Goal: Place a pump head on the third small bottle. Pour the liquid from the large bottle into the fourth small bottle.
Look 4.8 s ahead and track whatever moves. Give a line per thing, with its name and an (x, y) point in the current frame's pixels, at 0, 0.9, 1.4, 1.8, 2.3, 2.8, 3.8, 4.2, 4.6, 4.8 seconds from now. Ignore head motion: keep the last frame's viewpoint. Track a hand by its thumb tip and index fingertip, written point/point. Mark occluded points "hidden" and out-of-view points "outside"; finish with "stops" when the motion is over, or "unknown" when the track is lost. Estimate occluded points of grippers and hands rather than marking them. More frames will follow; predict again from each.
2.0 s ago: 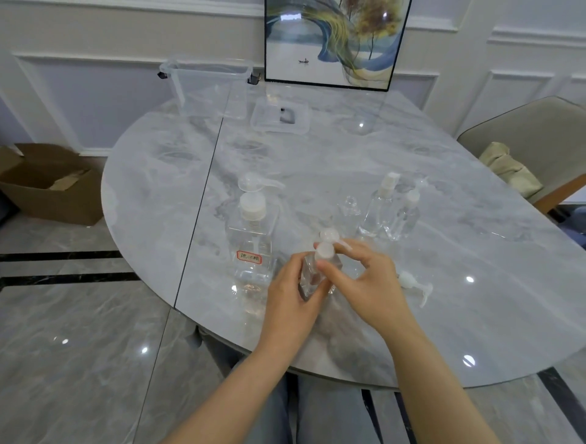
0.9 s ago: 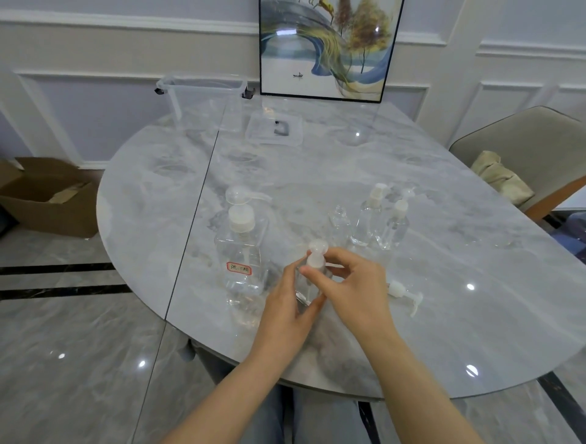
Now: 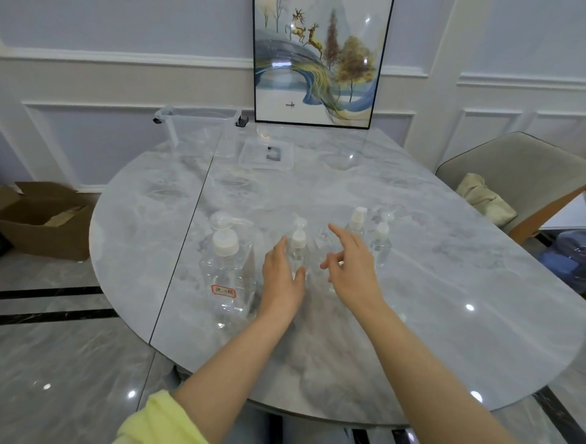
small clear bottle with white pump head: (297, 255) (294, 237) stops
small clear uncapped bottle: (321, 251) (323, 271) (306, 318) (298, 302) (274, 272) (265, 261) (265, 246) (267, 246) (259, 256) (256, 257)
left hand: (299, 268)/(283, 236) (312, 305)/(297, 269) (297, 329)/(292, 295) (262, 311)/(267, 289) (204, 250)/(212, 256) (226, 207)/(234, 215) (265, 184)/(267, 214) (274, 183)/(273, 223) (271, 167)/(273, 206) (261, 170)/(266, 208)
right hand: (334, 254)/(328, 224) (305, 277)/(321, 255) (300, 326)/(305, 298) (289, 291)/(298, 278) (268, 259)/(274, 237) (255, 249)/(261, 223) (263, 261)/(262, 226) (258, 255)/(270, 219) (248, 266)/(264, 237) (246, 268)/(263, 239)

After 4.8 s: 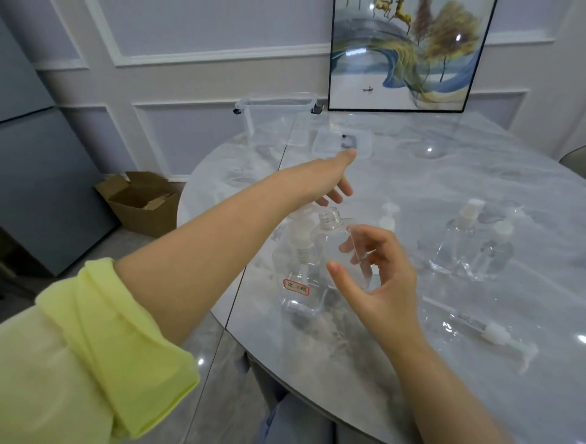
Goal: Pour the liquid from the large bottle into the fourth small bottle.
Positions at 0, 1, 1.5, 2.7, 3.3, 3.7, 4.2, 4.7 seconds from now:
small clear uncapped bottle: (343, 250) (352, 254) (351, 249) (352, 254) (354, 253) stops
left hand: (351, 150)/(351, 196) (357, 155)/(351, 201) (357, 148)/(354, 196) (360, 157)/(352, 203) (362, 158)/(355, 202) (362, 161)/(355, 205) (363, 157)/(354, 202) (368, 161)/(355, 206)

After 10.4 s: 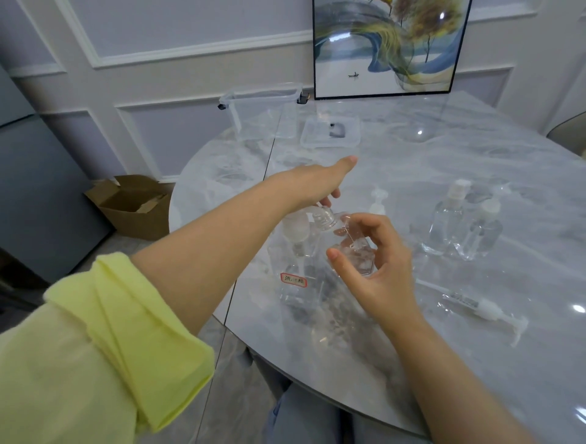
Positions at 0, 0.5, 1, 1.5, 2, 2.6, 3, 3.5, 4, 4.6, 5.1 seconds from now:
left hand: (355, 152)/(343, 198) (354, 151)/(342, 194) (354, 152)/(342, 193) (348, 140)/(345, 188) (350, 145)/(346, 192) (351, 147)/(345, 194) (356, 145)/(348, 192) (349, 149)/(343, 196) (352, 149)/(343, 196) stops

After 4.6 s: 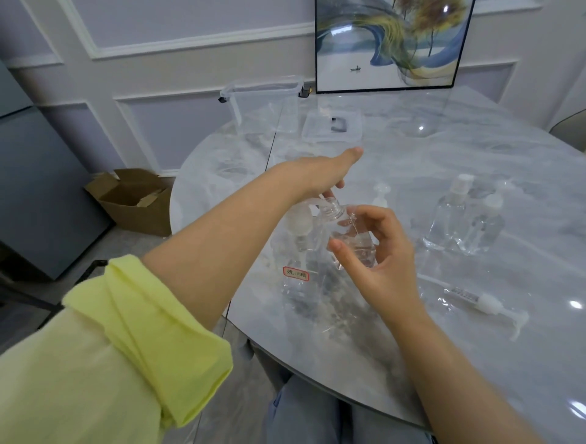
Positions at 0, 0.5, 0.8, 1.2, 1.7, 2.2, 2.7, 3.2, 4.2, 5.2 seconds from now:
left hand: (361, 144)/(347, 187) (359, 144)/(346, 186) (360, 140)/(346, 182) (357, 145)/(342, 187) (354, 143)/(344, 187) (349, 142)/(343, 187) (349, 139)/(339, 179) (351, 139)/(344, 181) (351, 144)/(340, 188) (355, 137)/(335, 162)

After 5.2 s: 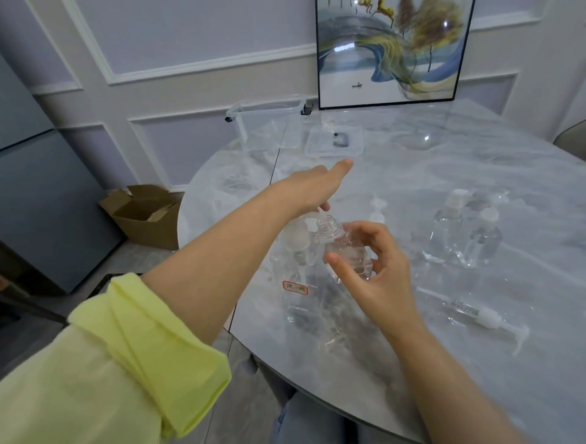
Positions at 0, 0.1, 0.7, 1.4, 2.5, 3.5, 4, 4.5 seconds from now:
left hand: (349, 156)/(333, 178) (349, 159)/(332, 181) (351, 165)/(334, 191) (348, 161)/(341, 199) (348, 161)/(341, 201) (349, 166)/(335, 197) (346, 163)/(334, 198) (348, 162)/(333, 192)

